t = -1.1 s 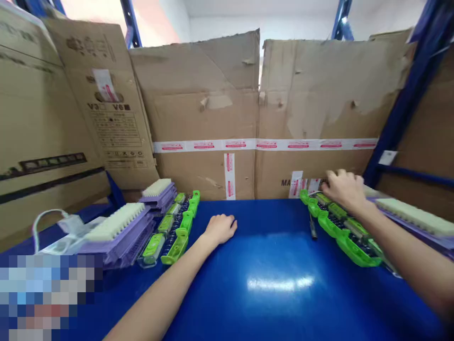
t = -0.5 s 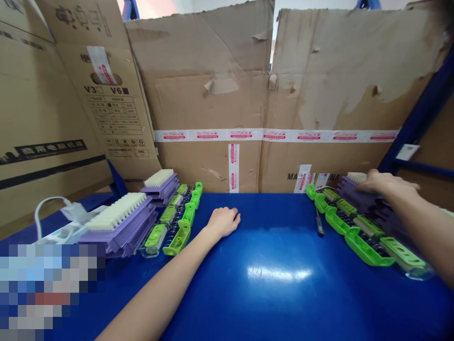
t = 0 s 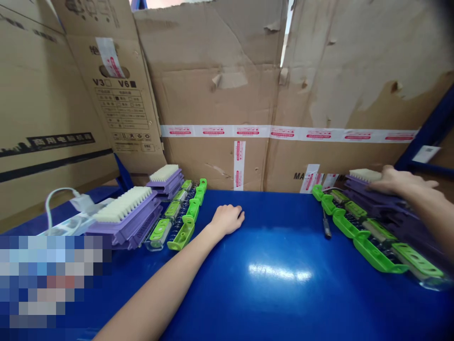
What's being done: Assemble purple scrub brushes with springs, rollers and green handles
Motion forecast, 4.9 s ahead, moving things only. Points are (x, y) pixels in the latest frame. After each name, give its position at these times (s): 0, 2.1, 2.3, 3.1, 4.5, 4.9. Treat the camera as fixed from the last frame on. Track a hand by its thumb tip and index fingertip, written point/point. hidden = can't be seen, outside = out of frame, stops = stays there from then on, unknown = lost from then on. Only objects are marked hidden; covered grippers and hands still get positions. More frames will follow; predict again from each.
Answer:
purple scrub brush with white bristles: (366, 180) (280, 205) (280, 205) (267, 213) (258, 204) (258, 204)
green plastic handle: (317, 192) (317, 192) (317, 192) (317, 192) (307, 190) (307, 192)
right hand: (360, 175)/(381, 173) (284, 213)/(291, 195) (284, 214)/(291, 195) (304, 200)/(300, 195) (310, 195)/(310, 195) (324, 187)/(327, 189)

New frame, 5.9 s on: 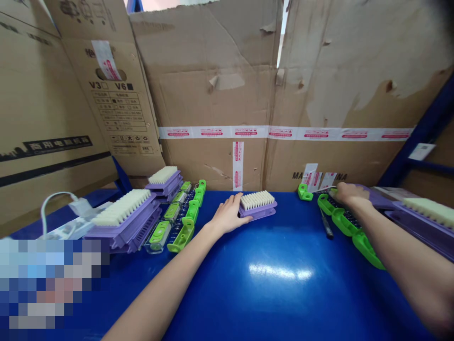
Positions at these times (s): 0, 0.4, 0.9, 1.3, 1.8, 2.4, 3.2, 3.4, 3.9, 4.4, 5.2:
purple scrub brush with white bristles: (258, 205) (258, 205) (253, 201) (253, 204) (254, 206) (253, 205) (244, 199) (242, 199) (238, 198) (239, 198) (251, 205)
green plastic handle: (305, 192) (305, 192) (305, 192) (305, 192) (305, 192) (305, 192) (286, 189) (268, 215) (261, 212) (262, 212) (266, 215)
clear plastic roller case: hidden (326, 183) (287, 209) (291, 211) (291, 212) (292, 211) (300, 218) stops
green slotted cover plate: hidden (328, 176) (285, 203) (288, 204) (288, 205) (288, 204) (294, 208) stops
left hand: (251, 218)/(243, 195) (251, 218)/(243, 195) (249, 214)/(240, 190) (245, 217)/(236, 191) (238, 211)/(240, 191) (259, 226)/(253, 204) (226, 211)/(238, 194) (239, 214)/(249, 198) (254, 218)/(255, 211) (246, 214)/(248, 196) (259, 226)/(253, 194)
right hand: (330, 190)/(338, 191) (324, 177)/(333, 173) (287, 208)/(286, 199) (288, 208)/(288, 196) (290, 208)/(290, 196) (292, 200)/(292, 194) (285, 190)/(285, 190) (274, 212)/(271, 210) (274, 210)/(270, 203) (261, 221)/(261, 203) (263, 224)/(266, 196)

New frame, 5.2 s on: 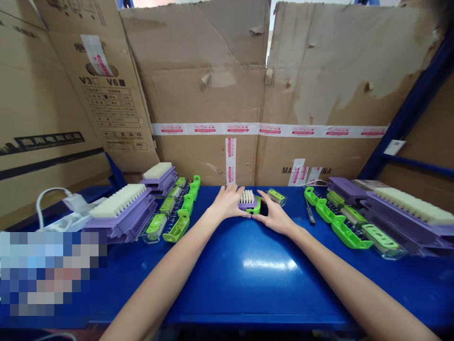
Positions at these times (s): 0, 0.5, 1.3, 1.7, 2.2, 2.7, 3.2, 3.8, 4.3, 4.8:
purple scrub brush with white bristles: (242, 198) (244, 198) (241, 202) (242, 204) (242, 201) (238, 195) (244, 195) (247, 193) (248, 188) (249, 188)
green plastic handle: (255, 207) (258, 202) (256, 202) (258, 203) (251, 204) (245, 204) hidden hidden hidden hidden
green slotted cover plate: (276, 195) (276, 195) (276, 195) (276, 195) (274, 195) (273, 195) (274, 196) (277, 195) (267, 197) (255, 213)
left hand: (249, 217)/(245, 188) (250, 210)/(244, 190) (245, 211)/(250, 190) (244, 212)/(254, 185) (245, 210)/(247, 187) (238, 203)/(228, 185) (250, 205)/(249, 193) (242, 208)/(243, 195) (246, 212)/(250, 193) (252, 217)/(250, 211)
right hand: (253, 215)/(256, 190) (256, 210)/(255, 187) (258, 210)/(254, 192) (258, 212)/(258, 186) (261, 209)/(258, 184) (274, 202)/(273, 187) (275, 201)/(274, 187) (279, 194)/(273, 188) (272, 196)/(265, 190) (273, 196)/(269, 189)

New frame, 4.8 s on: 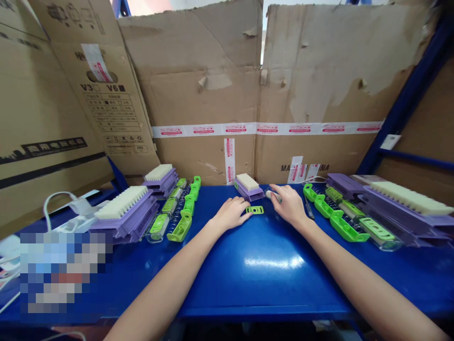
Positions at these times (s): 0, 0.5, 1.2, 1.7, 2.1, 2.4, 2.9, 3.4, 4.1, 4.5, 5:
clear plastic roller case: (273, 196) (273, 197) (285, 193) (282, 199) stops
green slotted cover plate: (255, 209) (254, 210) (254, 209) (253, 209) (253, 209) (247, 208) stops
white roller with green end: (270, 194) (271, 196) (287, 195) (286, 195) (274, 199) (266, 202) stops
left hand: (252, 214)/(250, 208) (253, 214)/(249, 209) (252, 214)/(248, 209) (252, 214)/(247, 210) (252, 215)/(246, 210) (247, 212)/(241, 208) (242, 211)/(238, 208) stops
right hand: (272, 193)/(269, 186) (274, 199)/(272, 196) (285, 185)/(280, 187) (284, 190)/(283, 191) (279, 187)/(278, 180) (263, 196)/(261, 188) (275, 191)/(275, 187) (319, 185)/(320, 184) (316, 187)/(316, 186) (317, 188)/(315, 186) (314, 184)/(313, 185)

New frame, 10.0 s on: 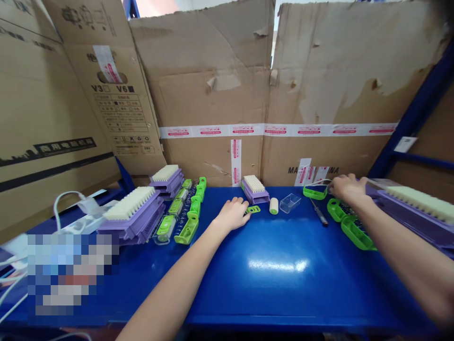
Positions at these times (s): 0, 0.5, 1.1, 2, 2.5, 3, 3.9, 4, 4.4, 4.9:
coiled metal spring: hidden (334, 157) (256, 201) (265, 202) (257, 197) (276, 199) (280, 202) (280, 203) (279, 204) (286, 200)
left hand: (249, 213)/(246, 209) (250, 213)/(246, 209) (252, 213)/(252, 205) (265, 214)/(266, 207) (255, 202)/(255, 195) (263, 202)/(263, 203) (261, 197)/(258, 204) (260, 199)/(259, 204) (260, 209)/(260, 204) (265, 203)/(262, 204)
right hand: (332, 187)/(332, 189) (349, 152)/(346, 152) (262, 201)/(261, 200) (265, 208)/(257, 197) (266, 202)/(263, 189) (262, 199)/(260, 198) (260, 204)/(261, 200) (260, 204)/(260, 199) (260, 208)/(258, 202) (262, 202)/(262, 198)

